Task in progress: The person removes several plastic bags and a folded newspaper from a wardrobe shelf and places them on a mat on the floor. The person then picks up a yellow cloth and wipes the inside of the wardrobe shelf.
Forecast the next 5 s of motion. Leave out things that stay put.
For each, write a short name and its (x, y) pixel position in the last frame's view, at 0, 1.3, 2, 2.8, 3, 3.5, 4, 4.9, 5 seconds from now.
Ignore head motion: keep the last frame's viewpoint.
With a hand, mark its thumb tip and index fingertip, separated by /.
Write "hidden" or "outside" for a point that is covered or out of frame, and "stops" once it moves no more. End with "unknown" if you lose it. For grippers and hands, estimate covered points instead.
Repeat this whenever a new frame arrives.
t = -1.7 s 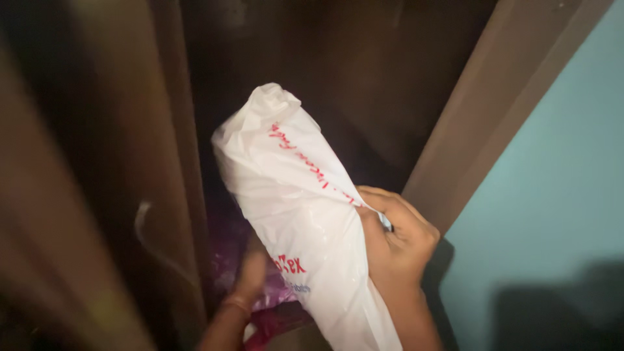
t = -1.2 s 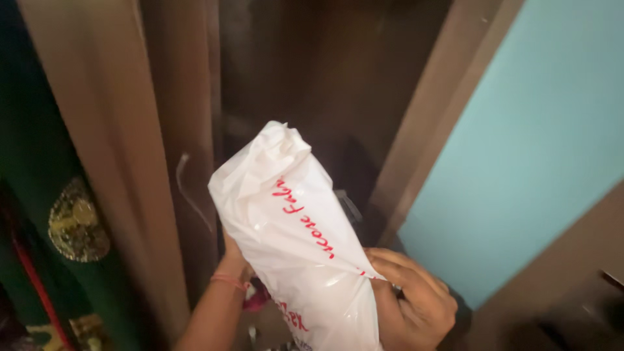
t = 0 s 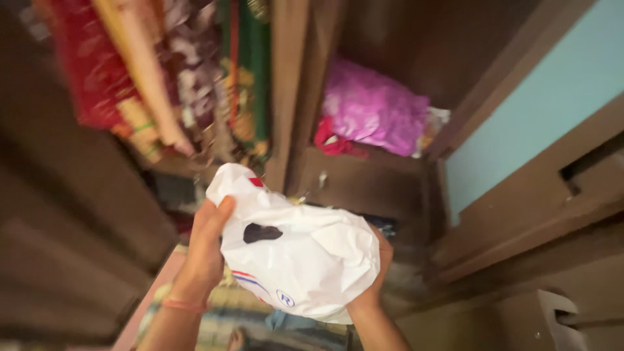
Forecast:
white printed plastic bag: (297, 253) hidden hidden hidden hidden outside hidden hidden hidden
right hand: (364, 234)/(359, 225) outside unknown

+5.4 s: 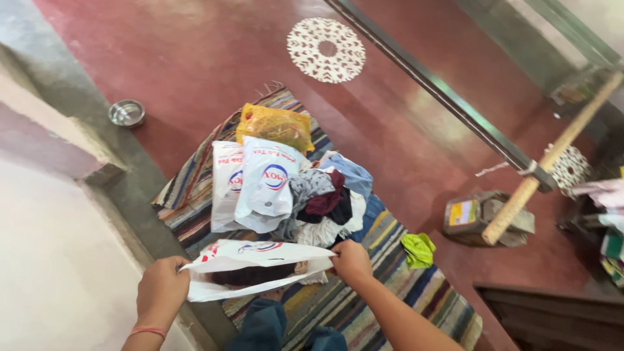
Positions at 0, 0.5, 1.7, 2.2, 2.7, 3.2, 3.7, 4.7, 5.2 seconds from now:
white printed plastic bag: (255, 268) (191, 229) (206, 209) (232, 226) hidden hidden hidden hidden hidden
left hand: (185, 270)/(191, 265) (124, 250)/(125, 243) (220, 220)/(204, 202) (349, 215)/(356, 206) outside outside outside unknown
right hand: (332, 257)/(332, 258) (257, 194)/(256, 193) (261, 208)/(249, 201) (345, 239)/(340, 214) outside outside outside unknown

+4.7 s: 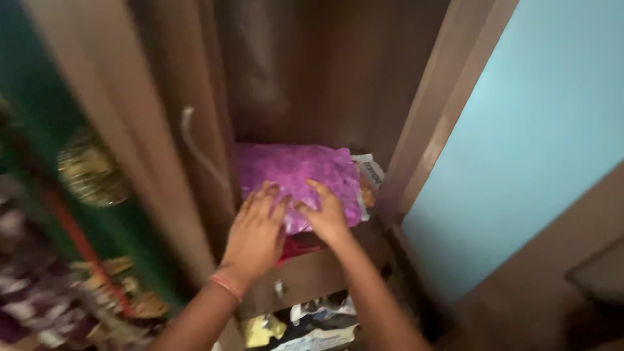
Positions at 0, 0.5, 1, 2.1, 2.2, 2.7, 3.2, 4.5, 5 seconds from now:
pink plastic bag: (297, 180) (297, 180) (297, 180) (271, 180) (270, 177) (255, 184) outside (197, 237) (206, 251)
left hand: (280, 224)/(285, 197) (290, 224)/(280, 193) (295, 222)/(282, 190) (296, 227)/(282, 196) (300, 223)/(285, 191) (318, 226)/(283, 179) outside (122, 246)/(127, 246) (145, 264)/(129, 249)
right hand: (297, 204)/(307, 180) (295, 224)/(314, 188) (322, 211)/(338, 193) (333, 183)/(335, 181) (329, 177)/(331, 172) (308, 165)/(311, 158) outside (263, 292)/(271, 281) (284, 262)/(283, 250)

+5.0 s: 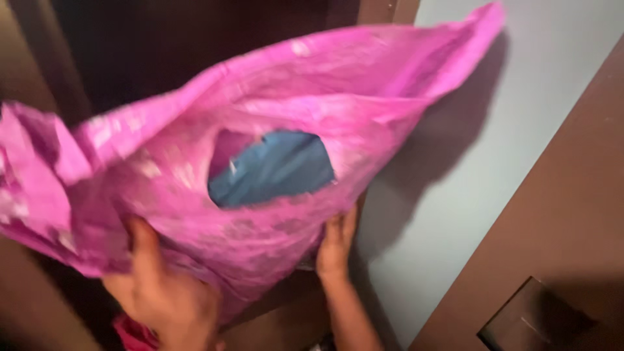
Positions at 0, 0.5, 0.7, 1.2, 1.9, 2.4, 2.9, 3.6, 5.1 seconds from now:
pink plastic bag: (244, 185) (209, 189) (197, 214) outside outside outside outside outside outside
left hand: (144, 226)/(124, 205) (70, 217)/(70, 201) (24, 260)/(27, 234) outside outside outside outside outside outside
right hand: (338, 206)/(342, 184) (372, 180)/(374, 138) (367, 136)/(370, 108) outside outside outside outside outside outside

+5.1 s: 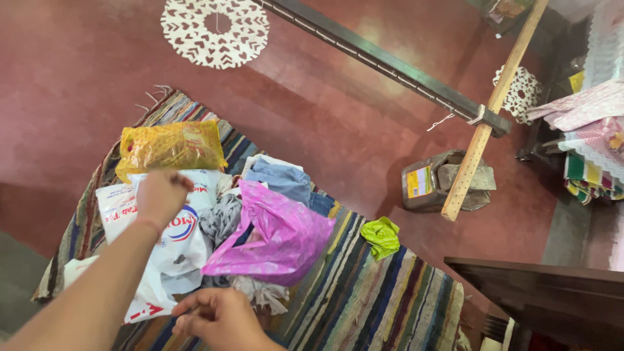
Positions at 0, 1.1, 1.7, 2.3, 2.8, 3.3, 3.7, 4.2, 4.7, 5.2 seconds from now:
left hand: (181, 187)/(191, 188) (484, 283)/(475, 237) unknown
right hand: (184, 324)/(179, 315) (532, 303)/(466, 240) unknown

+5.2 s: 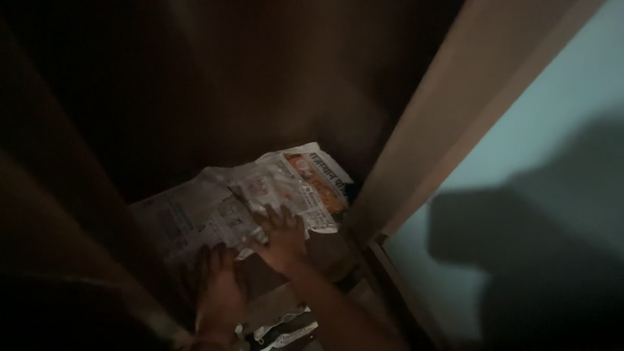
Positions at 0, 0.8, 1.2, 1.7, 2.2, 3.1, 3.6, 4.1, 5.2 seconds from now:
newspaper sheet: (249, 207) (241, 208) (248, 260) outside outside hidden hidden hidden hidden
left hand: (238, 274)/(235, 253) (252, 271)/(256, 240) (212, 341)/(222, 326) outside unknown
right hand: (244, 243)/(258, 214) (299, 231)/(301, 221) (291, 269)/(287, 266) outside outside outside unknown

